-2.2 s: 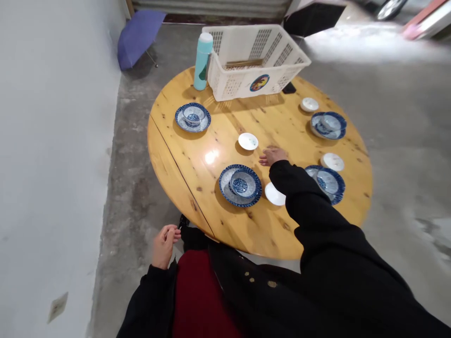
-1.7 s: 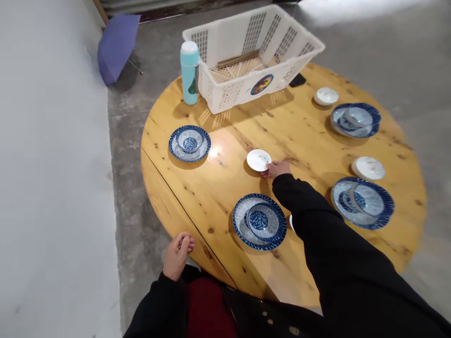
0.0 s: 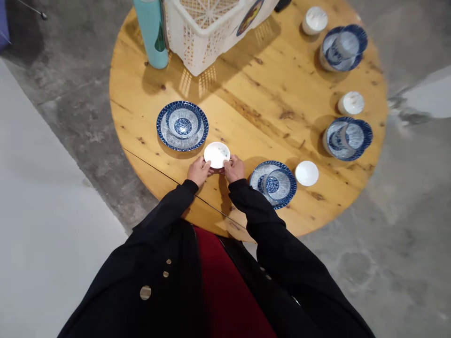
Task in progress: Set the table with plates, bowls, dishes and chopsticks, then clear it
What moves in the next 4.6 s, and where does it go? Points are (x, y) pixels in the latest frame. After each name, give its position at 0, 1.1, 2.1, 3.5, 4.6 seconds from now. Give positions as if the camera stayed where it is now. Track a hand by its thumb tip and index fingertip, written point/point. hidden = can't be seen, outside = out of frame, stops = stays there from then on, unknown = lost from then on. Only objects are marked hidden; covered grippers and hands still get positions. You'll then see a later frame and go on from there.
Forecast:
small white dish: (217, 155) (216, 156) (222, 147) stops
left hand: (212, 162)/(208, 166) (211, 161)/(208, 165) (262, 234)/(260, 235) (411, 214)/(405, 215) outside
right hand: (224, 162)/(223, 157) (224, 162)/(224, 159) (286, 255)/(272, 244) (429, 230)/(393, 225) outside

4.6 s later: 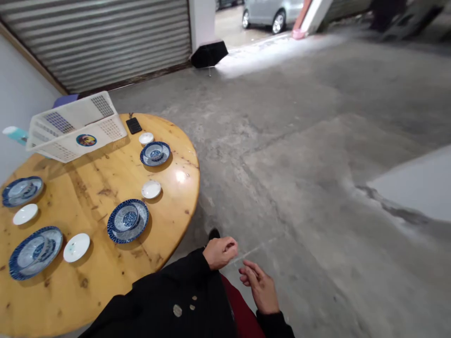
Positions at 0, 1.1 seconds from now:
left hand: (235, 248)/(238, 250) (230, 131)/(232, 134)
right hand: (245, 263)/(242, 262) (245, 125)/(244, 132)

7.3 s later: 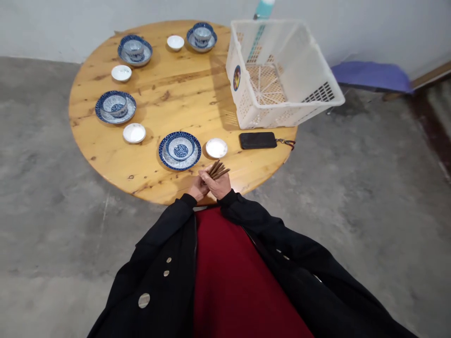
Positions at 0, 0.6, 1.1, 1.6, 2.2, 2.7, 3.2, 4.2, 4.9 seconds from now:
bundle of wooden chopsticks: (217, 172) (212, 170) (210, 169) (210, 170) (209, 171) (205, 169) (203, 173) (196, 169) (211, 174)
right hand: (199, 173)/(202, 176) (199, 168)/(199, 172) (202, 172)/(207, 161) (216, 166)/(216, 163) (219, 157)/(210, 159) (211, 163)/(208, 164) (212, 167)/(208, 171) (230, 158)/(226, 160) (227, 147)/(229, 151)

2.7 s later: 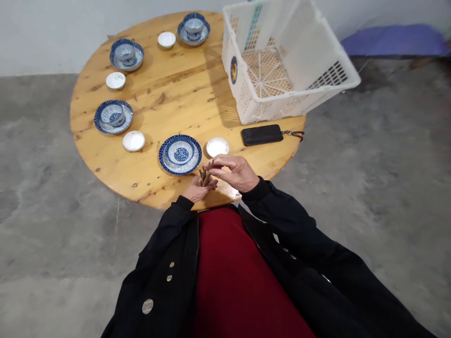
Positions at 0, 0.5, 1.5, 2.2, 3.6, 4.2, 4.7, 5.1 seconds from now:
bundle of wooden chopsticks: (206, 176) (203, 179) (197, 175) (212, 178) (202, 157) (189, 167) (187, 166) (188, 172)
pair of wooden chopsticks: hidden hidden (229, 165) (226, 169) (219, 146) (218, 147) (213, 148) (213, 148)
left hand: (219, 183)/(213, 186) (216, 184)/(215, 182) (212, 176)/(215, 175) (223, 190)/(223, 193) (210, 165)/(211, 173) (200, 172)/(203, 178) (199, 167)/(204, 172) (202, 174)/(211, 179)
right hand: (209, 172)/(207, 172) (211, 175)/(207, 179) (230, 163)/(227, 165) (227, 150)/(229, 153) (217, 145)/(220, 149) (216, 146)/(220, 148) (213, 143)/(214, 145) (189, 157)/(188, 157)

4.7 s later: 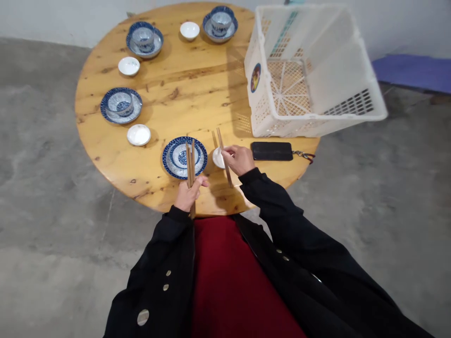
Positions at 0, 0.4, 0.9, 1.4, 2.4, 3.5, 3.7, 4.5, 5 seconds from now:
bundle of wooden chopsticks: (191, 174) (192, 183) (182, 188) (182, 192) (179, 190) (166, 187) (156, 191) (143, 206) (130, 215)
pair of wooden chopsticks: hidden hidden hidden hidden hidden (186, 180) (185, 186) (180, 200) (197, 176)
left hand: (203, 177)/(208, 182) (206, 189)/(214, 193) (196, 195)/(195, 193) (195, 196)/(195, 187) (193, 191)/(192, 191) (181, 193)/(192, 181) (168, 192)/(180, 182) (159, 203)/(170, 194) (150, 209)/(157, 204)
right hand: (222, 152)/(222, 155) (197, 171)/(195, 169) (177, 198)/(178, 197) (180, 200)/(175, 197) (179, 192)/(173, 191) (190, 176)/(187, 177) (194, 180)/(193, 178) (181, 202)/(179, 201) (202, 166)/(202, 168)

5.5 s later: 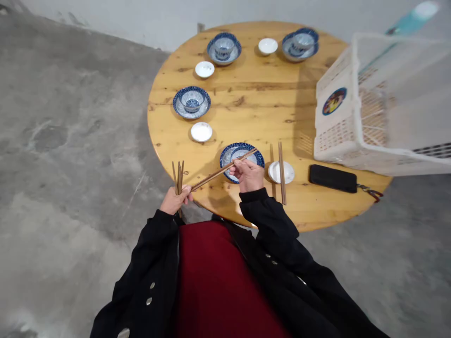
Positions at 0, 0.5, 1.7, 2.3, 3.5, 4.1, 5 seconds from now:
bundle of wooden chopsticks: (178, 181) (151, 168) (182, 127) (165, 113) (140, 116) (97, 112) (93, 119)
pair of wooden chopsticks: (224, 169) (190, 161) (207, 133) (197, 118) stops
pair of wooden chopsticks: hidden hidden hidden hidden (140, 94) (148, 98) (125, 89)
left hand: (193, 188)/(192, 200) (161, 176)/(163, 184) (184, 135)/(182, 142) (166, 119)/(172, 130) (143, 115)/(162, 129) (105, 106)/(120, 112) (101, 113)/(115, 118)
right hand: (234, 160)/(235, 164) (196, 150)/(198, 153) (215, 123)/(215, 123) (196, 106)/(195, 113) (135, 87)/(144, 100) (148, 91)/(150, 95) (127, 82)/(130, 87)

